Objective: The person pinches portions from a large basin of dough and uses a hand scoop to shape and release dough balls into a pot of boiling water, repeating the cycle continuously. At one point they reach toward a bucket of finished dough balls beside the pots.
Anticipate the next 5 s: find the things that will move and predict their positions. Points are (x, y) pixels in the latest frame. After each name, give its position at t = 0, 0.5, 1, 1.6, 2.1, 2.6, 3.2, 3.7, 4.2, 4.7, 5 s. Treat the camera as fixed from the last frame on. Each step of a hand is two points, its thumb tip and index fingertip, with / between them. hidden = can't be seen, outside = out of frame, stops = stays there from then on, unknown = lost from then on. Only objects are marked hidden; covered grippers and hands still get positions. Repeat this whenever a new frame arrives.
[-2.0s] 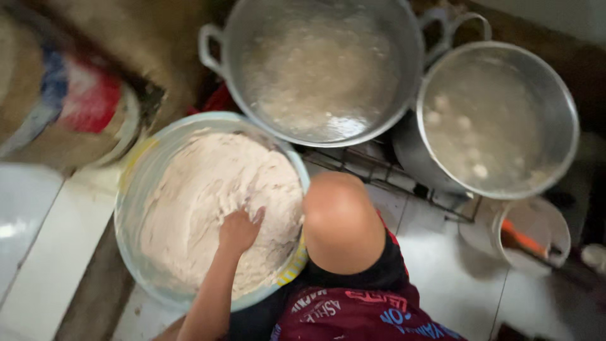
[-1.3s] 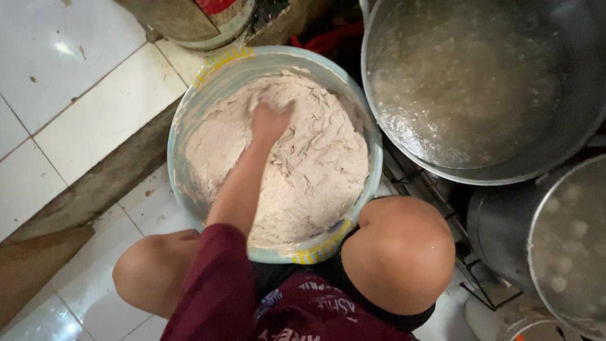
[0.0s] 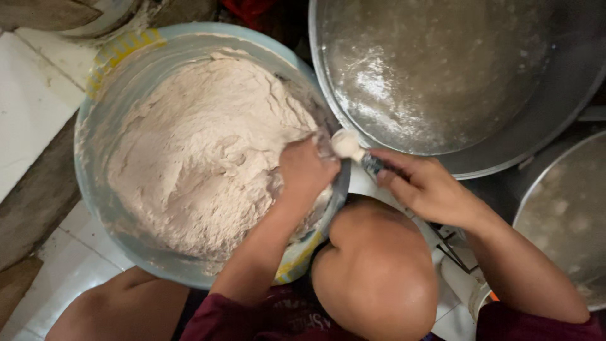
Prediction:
small white scoop with dark handle: (362, 155) (381, 143) (381, 146) (362, 152) (389, 114) (439, 71) (357, 145) (391, 114) (363, 128) (400, 93) (350, 144)
handful of pale dough: (324, 147) (321, 151) (317, 148) (326, 152) (307, 130) (317, 139) (323, 139) (319, 141) (322, 135) (319, 139) (326, 139)
left hand: (338, 148)/(324, 145) (340, 143)/(326, 148) (340, 146)/(327, 142) (346, 148)/(334, 143) (328, 134)/(296, 130) (338, 132)/(329, 138) (340, 142)/(329, 135) (339, 134)/(327, 139) (339, 134)/(327, 133) (338, 132)/(328, 134) (340, 138)/(333, 131)
right hand: (391, 178)/(378, 154) (403, 163)/(397, 141) (402, 167)/(390, 140) (391, 172)/(383, 147) (403, 137)/(393, 115) (435, 105)/(445, 84) (387, 160)/(374, 145) (405, 140)/(399, 125) (391, 140)/(377, 124) (412, 123)/(405, 103) (379, 155)/(368, 132)

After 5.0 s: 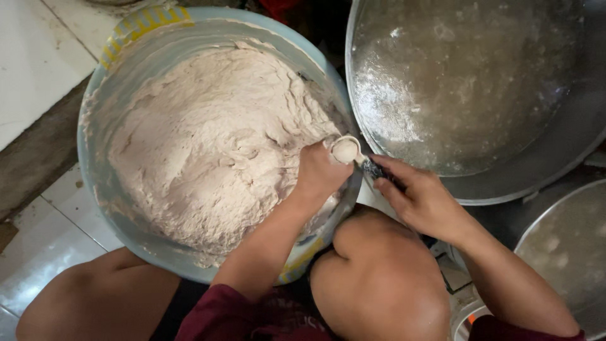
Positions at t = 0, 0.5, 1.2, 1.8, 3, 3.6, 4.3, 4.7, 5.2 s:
small white scoop with dark handle: (361, 159) (408, 77) (374, 138) (397, 90) (404, 97) (371, 121) (427, 86) (367, 144) (397, 94)
handful of pale dough: (337, 150) (273, 134) (329, 136) (331, 140) (324, 139) (298, 127) (306, 108) (329, 143) (324, 135)
left hand: (351, 151)/(345, 143) (297, 132)/(264, 137) (349, 133)/(336, 132) (350, 138)/(333, 133) (344, 134)/(333, 131) (308, 116)/(298, 134) (323, 88)/(311, 122) (351, 141)/(334, 137) (340, 134)/(325, 134)
right hand: (389, 174)/(381, 150) (409, 105)/(403, 88) (403, 153)/(394, 135) (412, 126)/(410, 100) (412, 134)/(409, 112) (397, 140)/(386, 122) (437, 114)/(444, 87) (393, 169)/(389, 147) (405, 120)/(405, 92)

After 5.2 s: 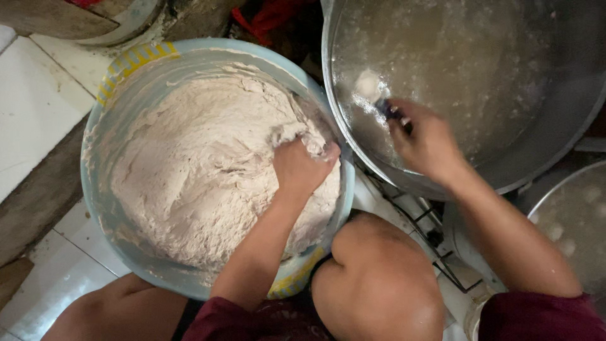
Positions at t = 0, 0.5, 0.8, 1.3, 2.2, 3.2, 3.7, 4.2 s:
small white scoop with dark handle: (380, 101) (358, 140) (340, 160) (379, 71) (349, 153) (353, 170) (455, 120) (367, 168)
handful of pale dough: (315, 146) (315, 148) (317, 146) (312, 161) (321, 151) (323, 155) (319, 158) (322, 167)
left hand: (331, 144)/(316, 145) (335, 140)/(320, 145) (337, 150)/(324, 143) (336, 162)/(310, 149) (337, 154)/(324, 147) (331, 161)/(325, 156) (337, 157)/(324, 157) (345, 163)/(330, 162)
right hand: (390, 125)/(387, 99) (382, 157)/(380, 137) (371, 172)/(361, 157) (392, 98)/(399, 77) (381, 171)/(370, 151) (390, 190)/(377, 165) (451, 144)/(458, 116) (395, 193)/(389, 173)

